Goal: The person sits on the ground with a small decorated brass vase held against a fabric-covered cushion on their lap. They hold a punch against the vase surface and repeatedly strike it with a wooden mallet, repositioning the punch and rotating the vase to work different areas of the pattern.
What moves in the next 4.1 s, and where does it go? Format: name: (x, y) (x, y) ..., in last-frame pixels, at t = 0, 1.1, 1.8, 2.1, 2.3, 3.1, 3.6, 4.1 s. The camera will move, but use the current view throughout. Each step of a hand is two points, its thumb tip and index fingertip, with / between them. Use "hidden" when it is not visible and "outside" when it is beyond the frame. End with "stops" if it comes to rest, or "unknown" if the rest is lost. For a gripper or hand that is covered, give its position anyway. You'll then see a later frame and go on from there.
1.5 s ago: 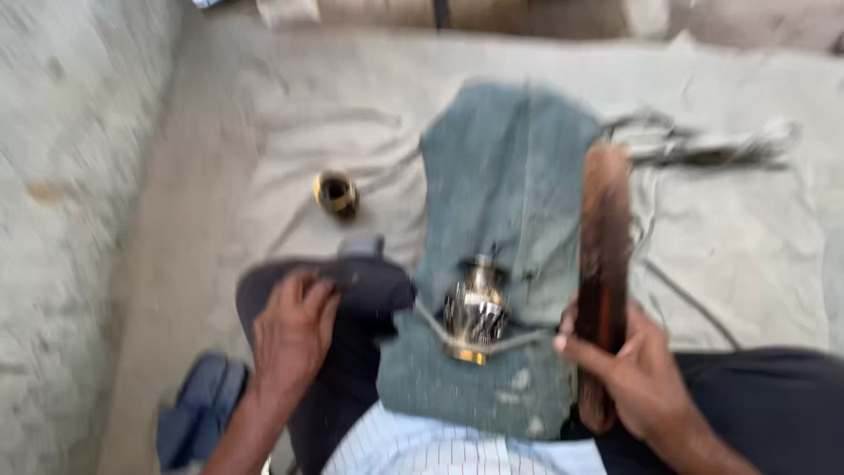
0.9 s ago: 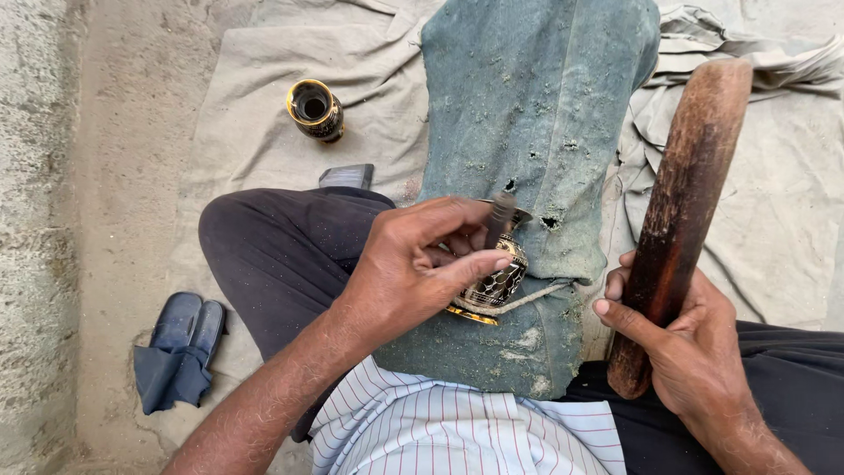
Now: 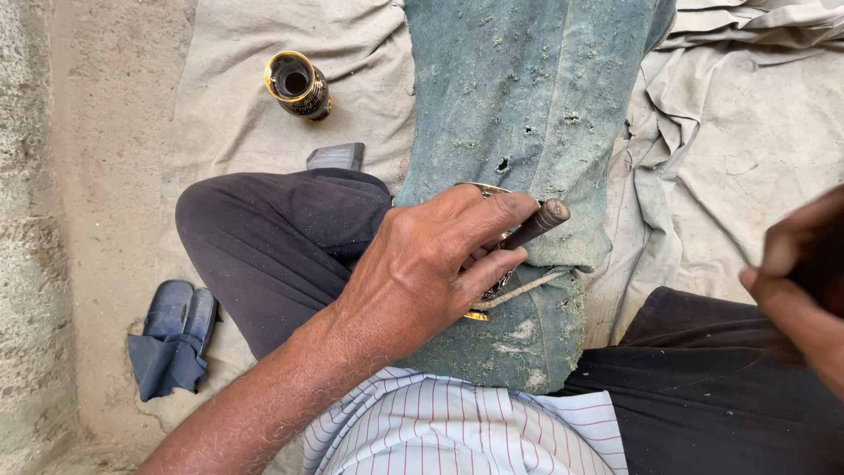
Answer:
wooden mallet stick: (820, 270) (807, 171) (811, 286) (801, 231) (817, 318) (774, 243) (802, 251) outside
dark metal punch: (530, 228) (537, 236) (453, 187) (469, 210) (511, 229) (555, 230) (510, 213) (506, 199)
left hand: (521, 263)/(533, 204) (529, 268)/(542, 210) (494, 226)/(462, 162) (480, 254)/(471, 201) (513, 264)/(517, 205) (539, 263)/(550, 212) (506, 257)/(513, 186) (505, 246)/(509, 171)
right hand: (755, 276)/(781, 283) (738, 288)/(759, 281) (768, 249)/(808, 215) (741, 254)/(777, 207) (795, 265)/(841, 207) (813, 329)/(837, 308) (755, 324)/(770, 278) (809, 328)/outside

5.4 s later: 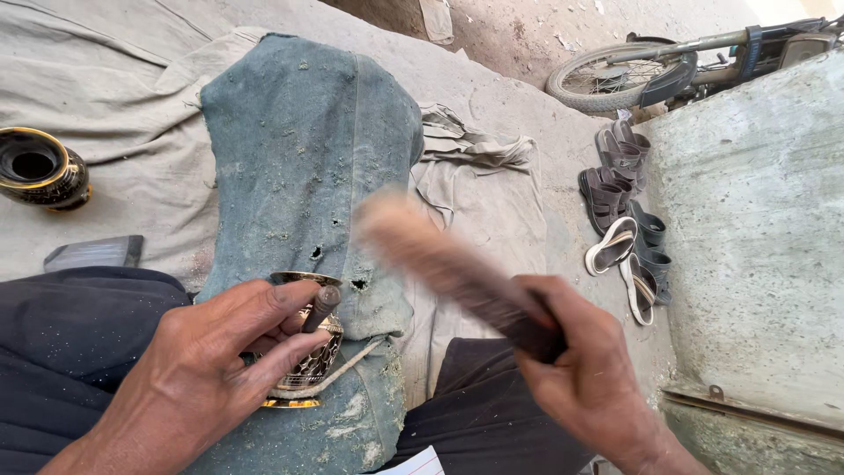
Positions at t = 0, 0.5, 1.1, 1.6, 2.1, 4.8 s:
wooden mallet stick: (462, 277) (526, 242) (461, 264) (531, 311) (548, 208) (525, 213)
dark metal punch: (318, 314) (239, 298) (292, 281) (320, 257) (340, 269) (331, 266)
left hand: (315, 353)/(317, 299) (248, 328)/(247, 261) (300, 318)/(285, 271) (327, 297)/(319, 239) (339, 302)/(344, 247) (332, 302)/(334, 244)
right hand: (514, 329)/(508, 285) (481, 317)/(493, 273) (434, 328)/(440, 277) (488, 334)/(495, 280) (569, 276)/(554, 276) (576, 288)/(553, 284)

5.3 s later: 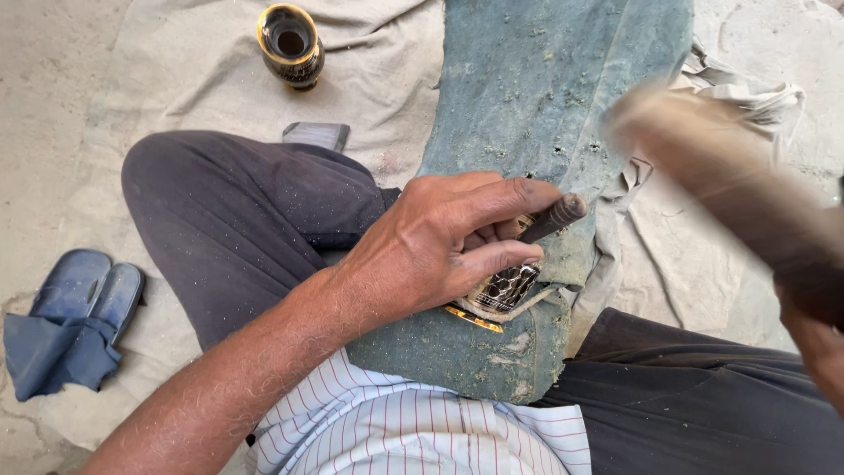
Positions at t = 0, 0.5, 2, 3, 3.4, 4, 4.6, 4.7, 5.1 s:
wooden mallet stick: (745, 205) (722, 209) (733, 279) (807, 220) (754, 249) (764, 263) (805, 254) outside outside
dark metal punch: (547, 224) (522, 206) (560, 256) (562, 255) (561, 256) (564, 258) (559, 265) (560, 264) (551, 245)
left hand: (539, 264)/(559, 200) (524, 255)/(533, 177) (545, 292)/(567, 230) (546, 295)/(573, 233) (546, 296)/(570, 235) (547, 297)/(571, 235) (540, 298)/(568, 238) (539, 297)/(570, 237) (536, 285)/(555, 224)
right hand: (768, 323)/(780, 294) (717, 301)/(761, 236) (755, 344)/(769, 355) (768, 343)/(784, 359) (769, 339)/(785, 341) (770, 348)/(791, 362) (767, 354)/(784, 360) (770, 357)/(785, 362) (771, 351)/(785, 352)

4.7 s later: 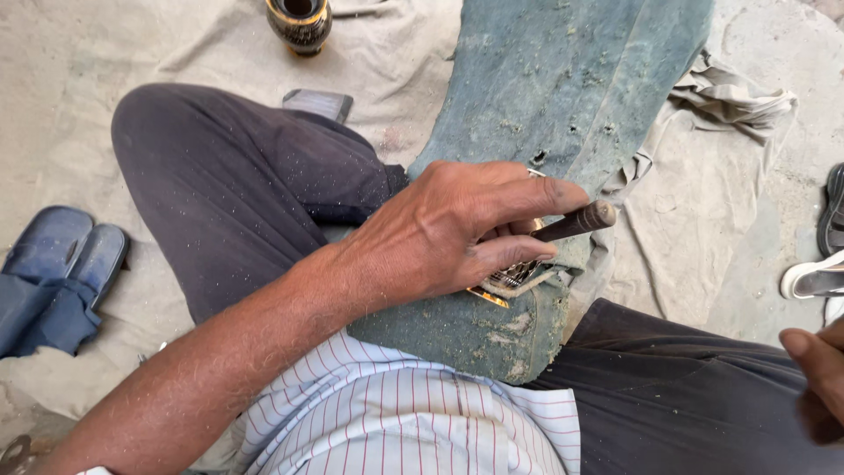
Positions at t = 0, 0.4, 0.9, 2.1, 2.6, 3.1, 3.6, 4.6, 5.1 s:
wooden mallet stick: (824, 412) (837, 338) (755, 237) (833, 221) (818, 229) (586, 267) (714, 290) (710, 299) (704, 281)
dark metal punch: (571, 226) (563, 206) (572, 216) (568, 216) (503, 190) (519, 219) (606, 240) (601, 240) (496, 214)
left hand: (547, 260)/(583, 197) (544, 248)/(568, 184) (550, 252)/(583, 189) (547, 254)/(587, 191) (513, 233)/(526, 183) (501, 256)/(513, 202) (590, 274)/(615, 225) (590, 264)/(626, 225) (505, 250)/(504, 198)
right hand: (752, 345)/(766, 351) (754, 340)/(766, 341) (762, 334)/(773, 330) (789, 347)/(803, 344) (710, 334)/(723, 300) (555, 319)/(553, 254) (632, 361)/(662, 317) (641, 343)/(660, 314) (663, 299)/(665, 273)

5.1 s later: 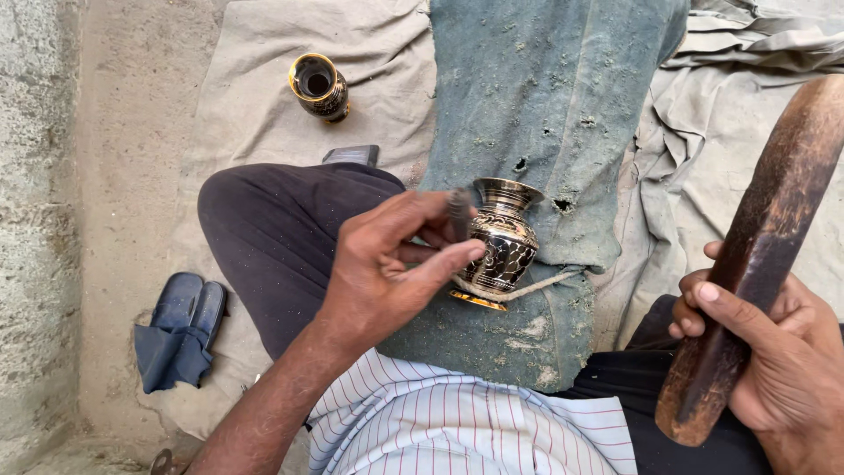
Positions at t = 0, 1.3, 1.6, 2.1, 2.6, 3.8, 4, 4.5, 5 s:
wooden mallet stick: (754, 257) (800, 226) (800, 221) (836, 214) (782, 250) (827, 253) outside outside (687, 237)
dark metal punch: (460, 222) (513, 224) (514, 225) (521, 226) (529, 228) (534, 233) (541, 215) (556, 220) (547, 226)
left hand: (473, 254)/(467, 206) (513, 261)/(511, 198) (513, 262)/(515, 199) (515, 264)/(523, 199) (519, 268)/(531, 200) (522, 265)/(546, 203) (530, 255)/(546, 186) (542, 252)/(556, 197) (536, 256)/(555, 196)
right hand: (705, 285)/(709, 256) outside outside outside (834, 339)/(833, 293) (808, 349)/(824, 327) (819, 344)/outside (764, 317)/(759, 276) (738, 320)/(716, 222)

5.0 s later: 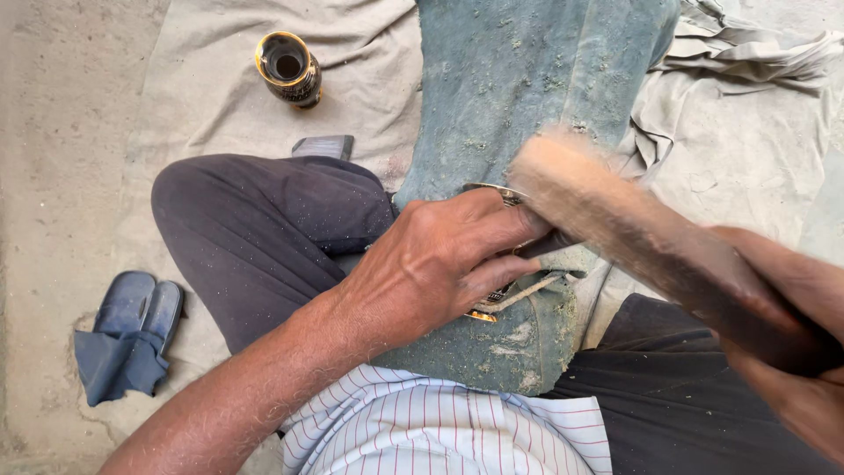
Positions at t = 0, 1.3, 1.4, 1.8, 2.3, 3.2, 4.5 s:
wooden mallet stick: (666, 251) (715, 166) (619, 194) (660, 165) outside (808, 377) (825, 375)
dark metal punch: (543, 244) (539, 235) (537, 233) (538, 233) (542, 227) (539, 209) (548, 210)
left hand: (531, 274)/(553, 215) (523, 272)/(542, 217) (523, 273)/(536, 221) (523, 268)/(547, 208) (521, 270)/(542, 206) (527, 252)/(543, 192) (535, 251)/(554, 184)
right hand: (710, 331)/(694, 238) (686, 290)/(750, 184) (678, 297)/(719, 195) (683, 291)/(722, 188) (735, 337)/(758, 264) (767, 327)/(797, 317) (817, 288)/(791, 268)

